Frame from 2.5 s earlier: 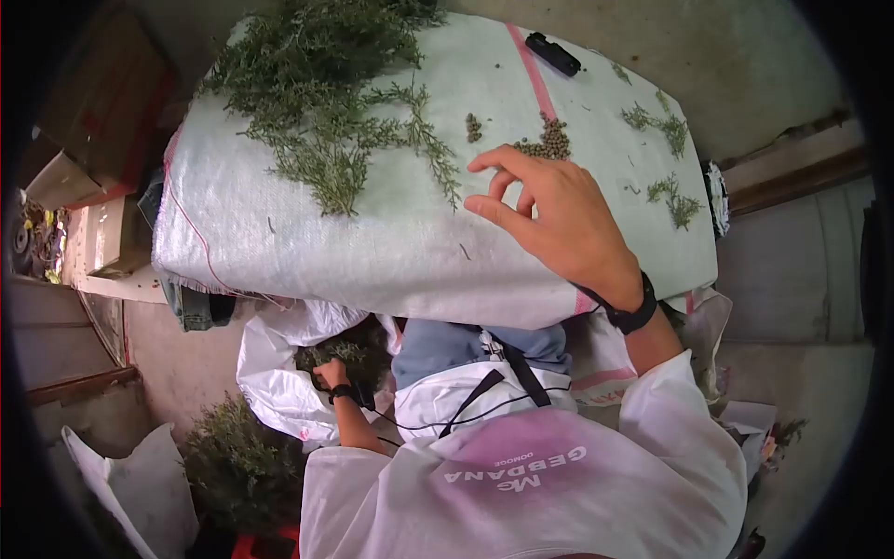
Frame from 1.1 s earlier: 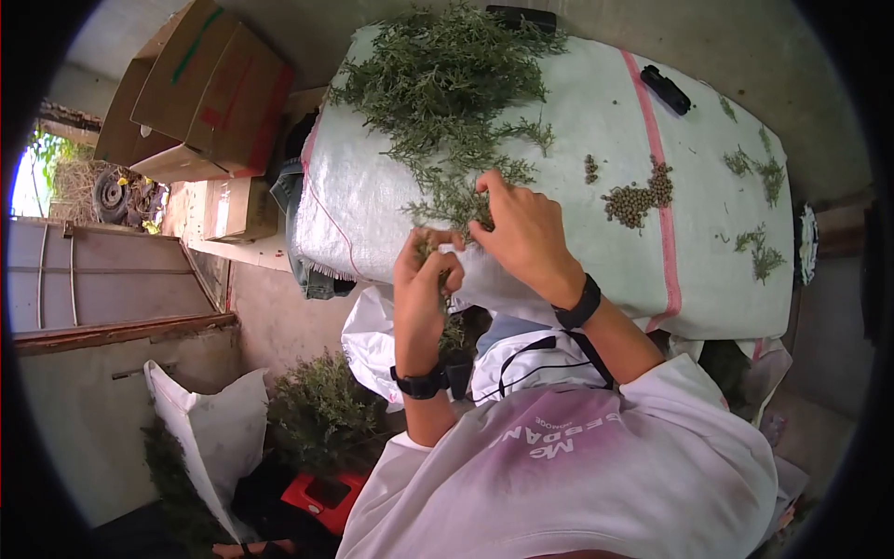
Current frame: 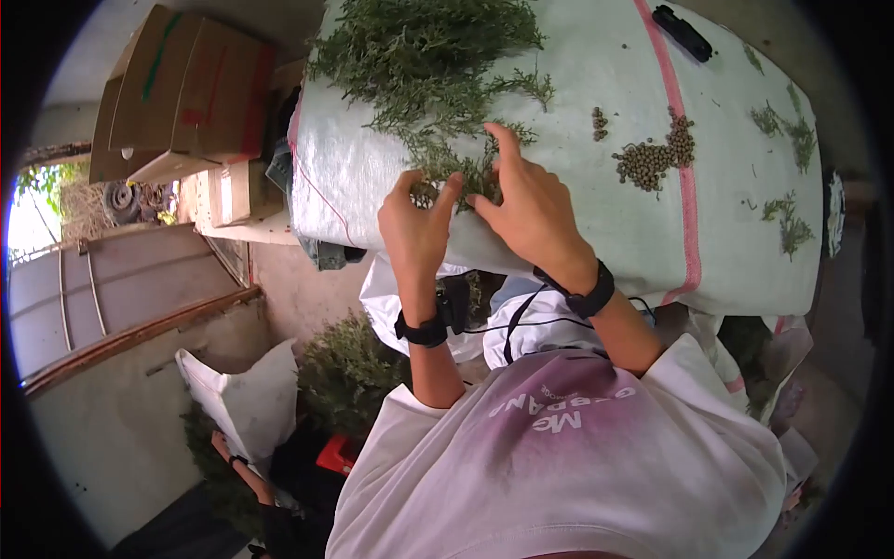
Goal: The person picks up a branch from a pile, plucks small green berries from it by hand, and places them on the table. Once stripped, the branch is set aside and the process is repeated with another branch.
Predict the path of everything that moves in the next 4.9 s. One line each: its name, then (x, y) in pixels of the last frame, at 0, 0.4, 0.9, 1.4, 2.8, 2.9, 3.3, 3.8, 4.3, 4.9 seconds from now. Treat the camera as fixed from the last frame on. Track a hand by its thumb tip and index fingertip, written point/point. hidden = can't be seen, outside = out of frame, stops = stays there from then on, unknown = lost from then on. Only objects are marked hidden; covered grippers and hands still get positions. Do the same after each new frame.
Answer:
bunch of green cypress sprigs: (447, 182) (459, 189) (488, 198) (525, 206) (424, 224) (412, 233) (435, 212) (380, 254) (421, 258) (467, 209)
long thin cypress sprig: (524, 87) (524, 87) (524, 87) (524, 87) (524, 87) (522, 91) (512, 110) (486, 121) (452, 135) (545, 131)
left hand: (458, 180)/(433, 186) (469, 188)/(445, 188) (499, 202)/(502, 198) (528, 203)/(521, 178) (468, 227)/(462, 199) (441, 220)/(429, 210) (460, 182)/(461, 194) (382, 233)/(384, 226) (428, 234)/(431, 219) (490, 193)/(485, 186)
right hand: (482, 196)/(495, 131) (577, 209)/(580, 122) (542, 221)/(542, 160) (545, 245)/(553, 179) (483, 197)/(407, 145) (501, 122)/(465, 70) (518, 126)/(503, 98) (387, 149)/(384, 120) (468, 205)/(441, 197) (542, 259)/(546, 239)

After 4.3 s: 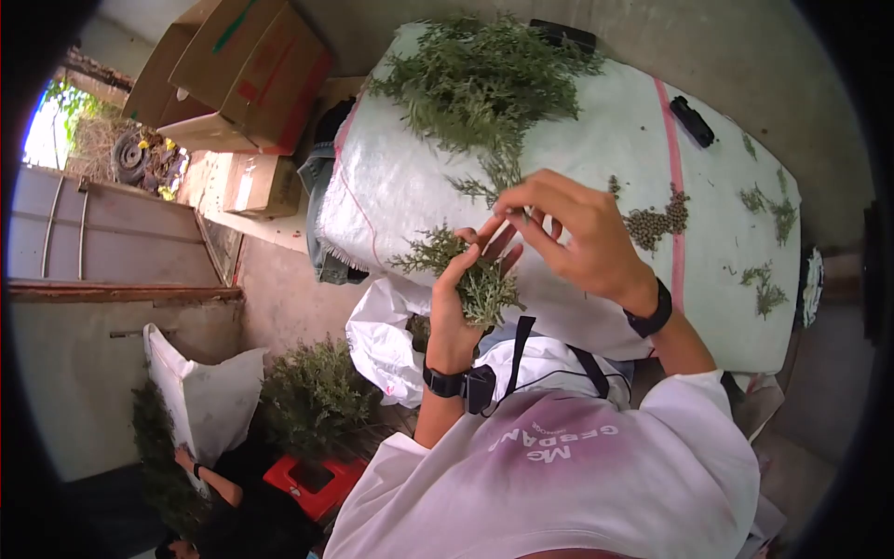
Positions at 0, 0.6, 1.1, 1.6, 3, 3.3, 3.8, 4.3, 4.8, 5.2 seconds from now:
bunch of green cypress sprigs: (458, 268) (507, 236) (513, 235) (519, 239) (620, 301) (598, 315) (585, 313) (615, 280) stops
long thin cypress sprig: (496, 175) (576, 191) (552, 216) (564, 229) (629, 335) (609, 356) (621, 348) (649, 330) (642, 335) (634, 334)
left hand: (473, 246)/(477, 234) (530, 222)/(524, 218) (537, 234)/(542, 226) (547, 239)/(540, 228) (641, 294)/(637, 284) (620, 302)/(615, 294) (602, 300)/(601, 292) (635, 273)/(634, 269) (636, 275)/(634, 272) (639, 278)/(637, 278)
right hand: (525, 220)/(509, 208) (565, 283)/(569, 268) (550, 296)/(559, 273) (595, 249)/(594, 231) (655, 351)/(660, 338) (631, 366)/(637, 353) (686, 277)/(686, 262) (667, 242)/(672, 238) (666, 275)/(664, 264) (653, 283)/(647, 269)

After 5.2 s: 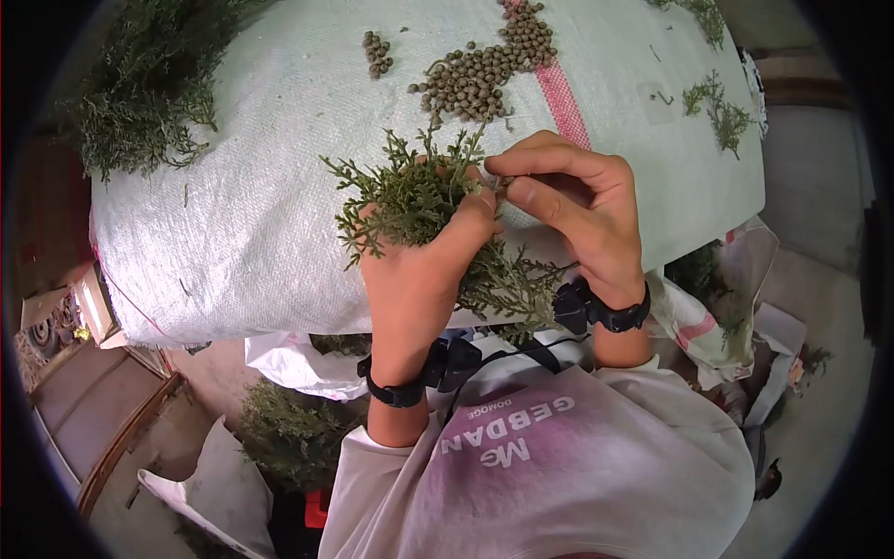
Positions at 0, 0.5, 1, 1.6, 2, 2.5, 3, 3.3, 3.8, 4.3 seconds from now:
long thin cypress sprig: (531, 282) (523, 278) (529, 277) hidden hidden hidden hidden hidden hidden (547, 267)
left hand: (481, 196)/(482, 192) (492, 209)/(484, 194) (497, 220)/(492, 206) (485, 186)/(473, 178) (484, 187)/(481, 175) (479, 188)/(480, 175) (490, 186)/(480, 182) (484, 183)/(481, 181) (477, 189)/(469, 172) (476, 183)/(476, 168)
right hand: (517, 194)/(491, 171) (518, 185)/(500, 161) (516, 185)/(504, 162) (508, 182)/(499, 158) (510, 181)/(501, 160) (505, 182)/(497, 164) (518, 170)/(506, 151) (513, 177)/(501, 157) (506, 178)/(500, 160) (518, 222)/(514, 179)

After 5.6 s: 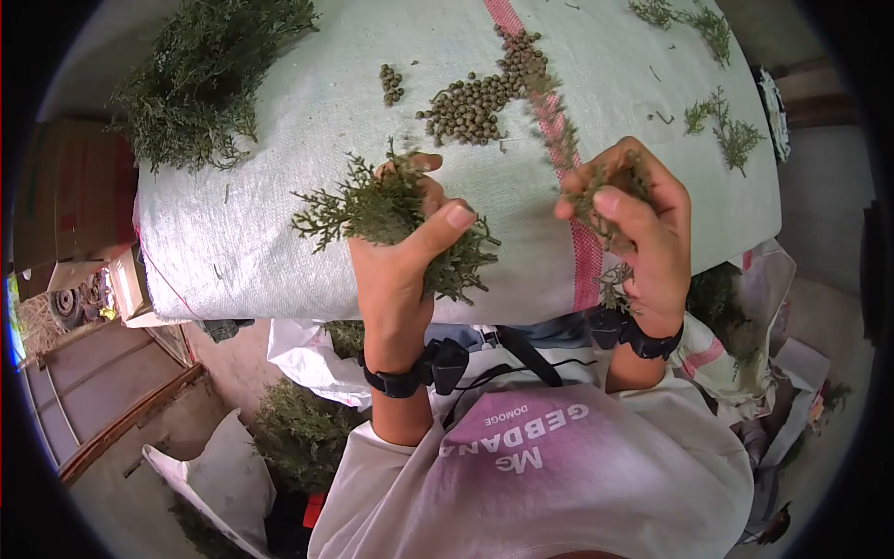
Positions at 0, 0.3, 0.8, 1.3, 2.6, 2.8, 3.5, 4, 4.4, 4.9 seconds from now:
bunch of green cypress sprigs: (398, 217) (389, 219) (399, 226) (407, 237) (423, 223) (416, 222) (424, 224) (420, 219) (415, 219) (417, 228)
long thin cypress sprig: (587, 189) (564, 225) (559, 236) (534, 133) (542, 194) (539, 198) (542, 197) (538, 200) (544, 206) (540, 210)
left hand: (463, 204)/(430, 171) (421, 175)/(434, 169) (413, 192)/(418, 181) (416, 190)/(428, 182) (464, 216)/(464, 216) (456, 196)/(448, 190) (475, 210)/(454, 196) (450, 192)/(440, 183) (451, 196)/(442, 180) (451, 206)/(447, 199)
right hand: (604, 190)/(600, 188) (520, 247)/(536, 222) (499, 281)/(506, 239) (504, 134)/(517, 122) (493, 185)/(483, 171) (484, 191)/(473, 176) (487, 189)/(479, 175) (488, 183)/(480, 169) (487, 189)/(477, 173) (488, 192)/(479, 180)

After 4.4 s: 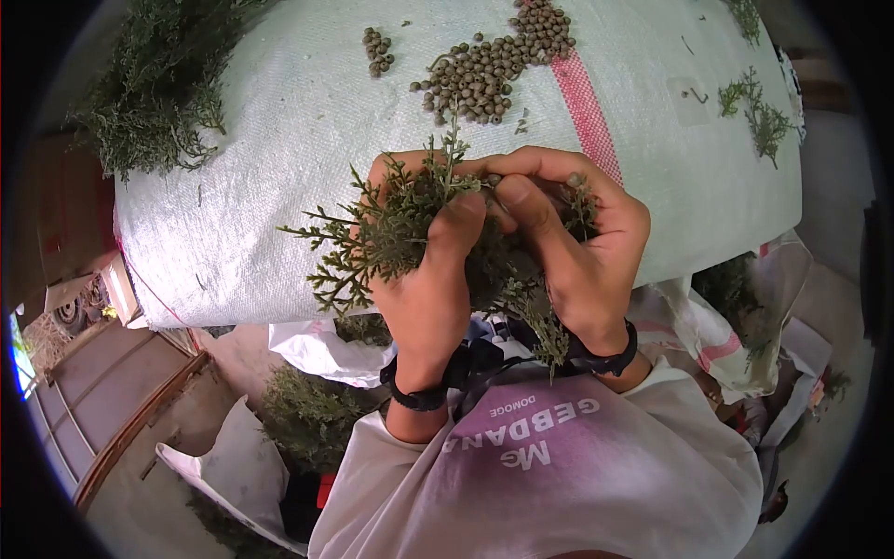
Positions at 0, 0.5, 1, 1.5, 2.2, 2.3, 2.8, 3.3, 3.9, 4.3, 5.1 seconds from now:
bunch of green cypress sprigs: (416, 226) (418, 232) (421, 229) (420, 218) (381, 230) (387, 225) (388, 209) (373, 225) (351, 275) (364, 277) (382, 265)
long thin cypress sprig: (580, 210) (574, 214) (575, 223) (574, 223) (600, 245) (614, 244) (539, 242) (559, 240) (653, 211) (652, 246) (579, 330)
left hand: (461, 196)/(449, 174) (461, 203)/(454, 195) (463, 204)/(457, 198) (473, 198)/(462, 186) (399, 181)/(430, 152) (404, 191)/(431, 176) (387, 247)/(418, 160) (403, 231)/(377, 163) (369, 238)/(368, 196) (401, 206)/(415, 157) (405, 206)/(396, 174)
right hand: (508, 186)/(494, 164) (509, 189)/(496, 173) (505, 194)/(495, 174) (507, 195)/(496, 170) (543, 247)/(542, 211) (613, 183)/(588, 169) (450, 271)/(457, 199) (467, 264)/(464, 234) (607, 180)/(574, 181) (580, 226)/(580, 215) (553, 276)/(564, 255)

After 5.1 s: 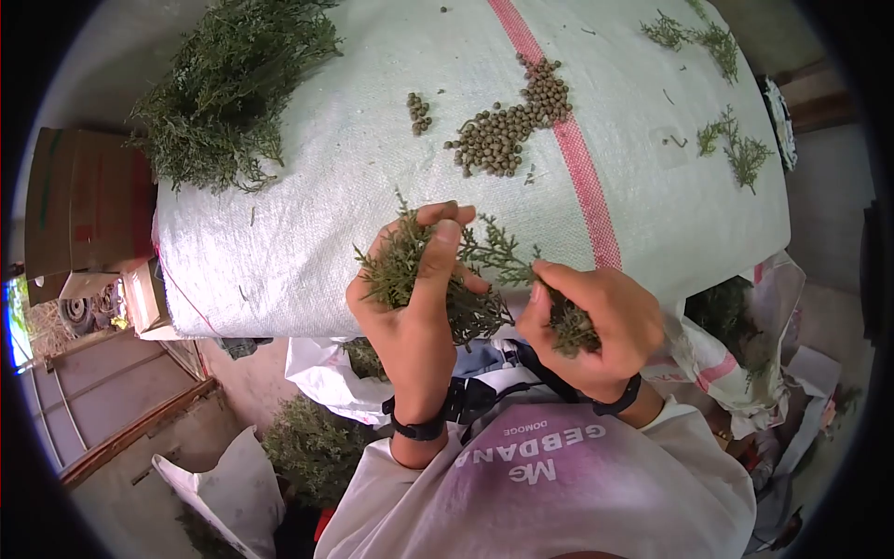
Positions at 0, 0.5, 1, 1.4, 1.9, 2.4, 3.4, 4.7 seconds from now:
bunch of green cypress sprigs: (426, 273) (432, 290) (436, 283) (430, 271) (437, 266) (451, 264) (482, 268) (503, 260)
long thin cypress sprig: (573, 324) (552, 322) (526, 180) (485, 181) (535, 220) (559, 230) (594, 275) (611, 250)
left hand: (446, 229)/(438, 208) (440, 251)/(433, 237) (433, 242)/(443, 230) (425, 234)/(438, 222) (453, 239)/(449, 227) (476, 246)/(458, 224) (514, 242)/(507, 241) (527, 241)/(529, 238)
right hand: (551, 286)/(557, 266) (519, 351)/(519, 305) (527, 186)/(509, 159) (507, 180)/(472, 172) (479, 228)/(478, 214) (489, 239)/(491, 220) (542, 255)/(550, 233) (560, 243)/(555, 224)

